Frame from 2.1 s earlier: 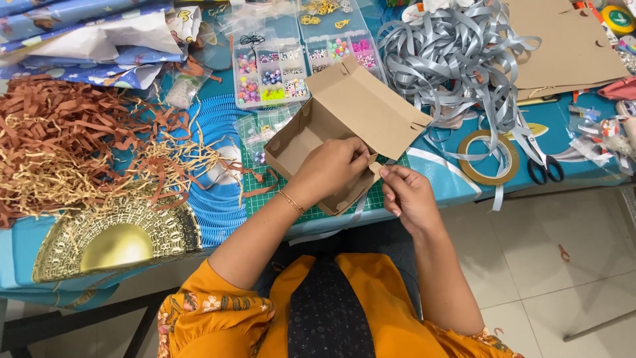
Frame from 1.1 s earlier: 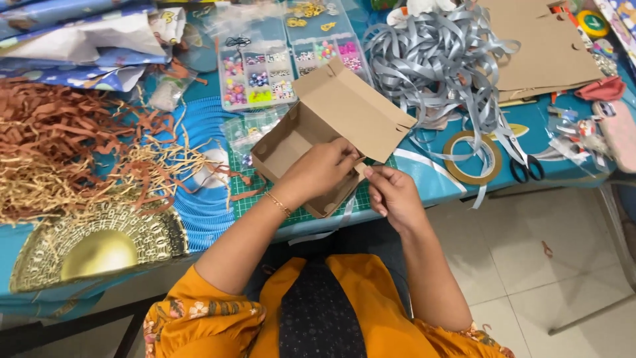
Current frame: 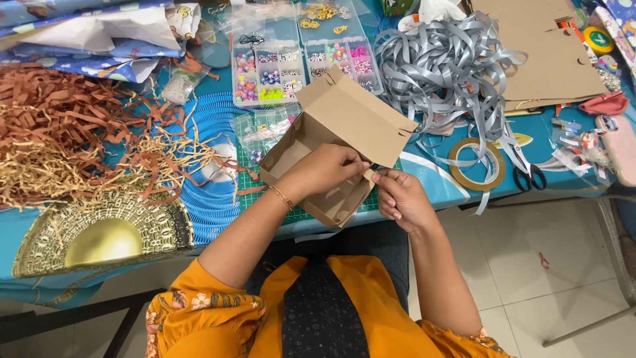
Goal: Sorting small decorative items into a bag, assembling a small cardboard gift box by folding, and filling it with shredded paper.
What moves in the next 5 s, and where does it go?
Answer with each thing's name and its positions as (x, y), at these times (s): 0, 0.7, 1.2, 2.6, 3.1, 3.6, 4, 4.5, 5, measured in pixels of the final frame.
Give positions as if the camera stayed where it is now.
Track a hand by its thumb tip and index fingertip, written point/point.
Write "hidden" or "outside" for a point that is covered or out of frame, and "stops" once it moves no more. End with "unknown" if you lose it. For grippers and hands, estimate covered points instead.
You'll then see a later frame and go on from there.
small brown cardboard box with lid: (333, 145) (330, 146) (332, 147) (324, 139) (351, 142) (355, 149) (356, 151) (359, 152) (363, 148)
left hand: (360, 166)/(360, 174) (352, 173)/(355, 182) (363, 183)/(365, 179) (280, 178)/(225, 143) (303, 189)/(295, 177) (308, 200)/(309, 195) (309, 199)/(313, 202) (311, 199)/(318, 201) (321, 212)/(326, 200)
right hand: (374, 176)/(373, 181) (375, 179)/(370, 173) (377, 171)/(369, 176) (354, 112)/(356, 110) (325, 201)/(323, 183) (322, 200)/(317, 208) (319, 203)/(315, 211) (324, 203)/(320, 210) (331, 200)/(326, 206)

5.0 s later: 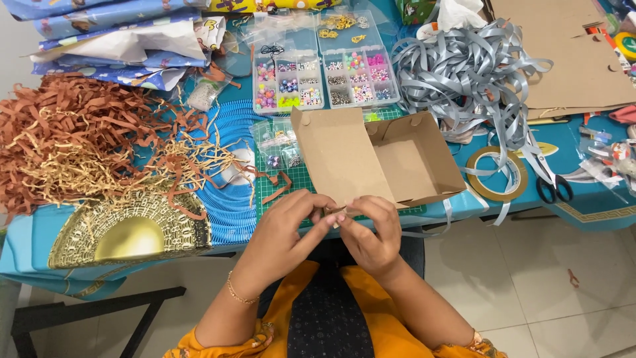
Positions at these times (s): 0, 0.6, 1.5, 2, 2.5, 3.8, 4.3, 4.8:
small brown cardboard box with lid: (376, 159) (375, 160) (374, 165) (386, 178) (393, 183) (379, 173) (381, 173) (360, 155)
left hand: (332, 221)/(337, 209) (330, 221)/(334, 208) (303, 141)/(296, 110) (318, 139)/(324, 127) (332, 145)/(325, 137) (320, 146)/(317, 144) (312, 137)/(310, 128) (296, 98)/(295, 100)
right hand: (342, 209)/(337, 215) (346, 221)/(339, 200) (344, 207)/(340, 196) (338, 118)/(337, 115) (341, 119)/(341, 124) (323, 136)/(323, 132) (321, 127)/(323, 123) (394, 115)/(383, 93)

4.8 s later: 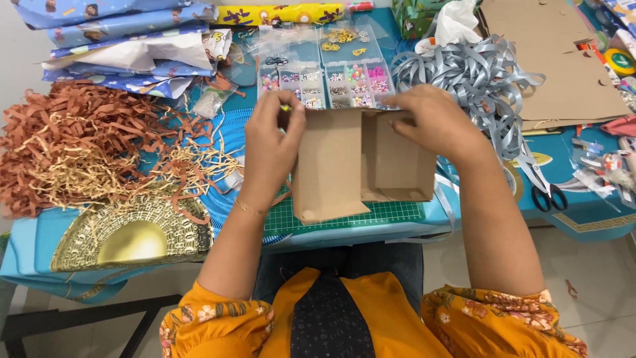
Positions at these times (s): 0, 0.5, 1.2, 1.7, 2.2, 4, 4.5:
bunch of rust and tan shredded paper: (189, 167) (189, 167) (189, 167) (186, 181) (99, 55) hidden (364, 24)
left hand: (301, 106)/(299, 107) (293, 150)/(287, 119) (220, 195)/(217, 175) (199, 205)/(199, 193) (79, 168)/(41, 133) (223, 152)/(123, 68) (261, 77)/(268, 70)
right hand: (394, 123)/(384, 103) (417, 159)/(414, 155) (414, 176)/(426, 162) (214, 201)/(186, 168) (105, 43)/(97, 29) unknown

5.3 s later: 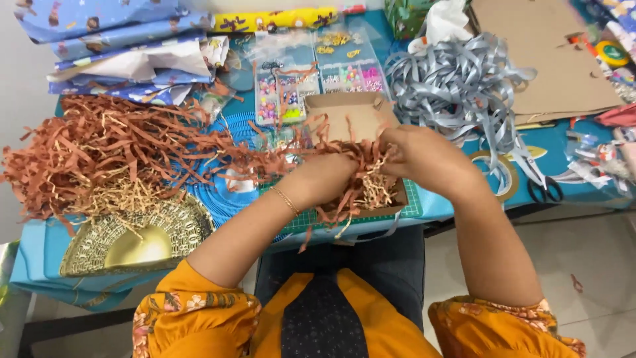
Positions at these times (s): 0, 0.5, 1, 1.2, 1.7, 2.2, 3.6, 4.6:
bunch of rust and tan shredded paper: (360, 179) (340, 181) (351, 185) (353, 182) (347, 184) stops
bunch of rust shredded paper strips: (253, 161) (253, 161) (253, 161) (253, 161) (216, 163) (202, 137) (251, 149) (370, 81)
left hand: (343, 181)/(348, 178) (315, 176)/(319, 149) (332, 238)/(316, 212) (320, 211)/(311, 194) (214, 191)/(206, 178) (199, 151)/(200, 124) (246, 170)/(241, 164) (182, 145)/(171, 158)
right hand: (385, 171)/(384, 153) (359, 183)/(359, 177) (327, 168)/(327, 114) (343, 151)/(346, 142) (276, 172)/(276, 148) (266, 130)/(270, 136) (264, 116)/(261, 111) (404, 24)/(385, 31)

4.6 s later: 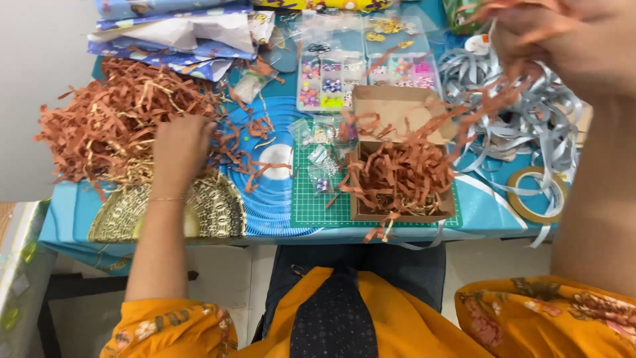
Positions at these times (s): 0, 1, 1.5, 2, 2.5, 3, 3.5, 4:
small brown cardboard box with lid: (401, 154) (401, 154) (401, 154) (401, 154) (401, 154) (401, 154) (401, 154) (405, 176)
bunch of rust and tan shredded paper: (399, 189) (410, 183) (402, 179) (412, 182) (405, 178) (392, 189) (396, 188) (412, 212)
bunch of rust shredded paper strips: (487, 89) (398, 156) (379, 160) hidden hidden hidden hidden hidden
left hand: (221, 125)/(209, 138) (387, 185)/(381, 185) (386, 232)/(407, 219) (398, 181)/(396, 183) (354, 200)/(345, 166) (367, 178)/(368, 172) (343, 200)/(341, 169) (385, 173)/(390, 167)
right hand: (505, 22)/(477, 27) (427, 149)/(406, 138) (369, 155)/(368, 117) (423, 191)/(409, 174) (420, 202)/(419, 164) (378, 201)/(376, 188) (382, 150)/(389, 136) (390, 178)/(390, 174)

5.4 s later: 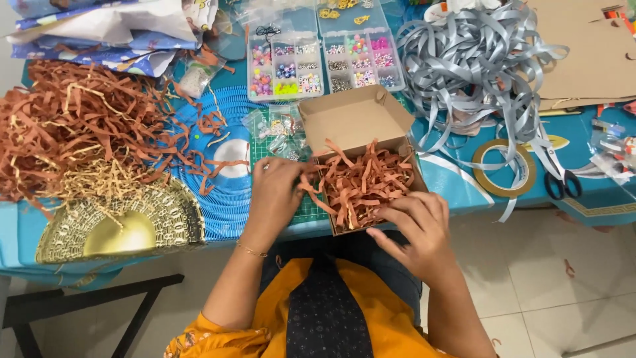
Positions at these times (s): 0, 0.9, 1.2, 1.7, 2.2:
bunch of rust and tan shredded paper: (364, 185) (354, 195) (354, 190) (347, 184) (347, 184)
left hand: (306, 186)/(308, 171) (348, 189)/(349, 169) (336, 192)/(332, 200) (260, 175)/(270, 158) (290, 208)/(289, 196)
right hand: (368, 230)/(375, 214) (356, 195)/(353, 181) (356, 188)/(354, 180) (375, 212)/(367, 195) (352, 213)/(354, 202)

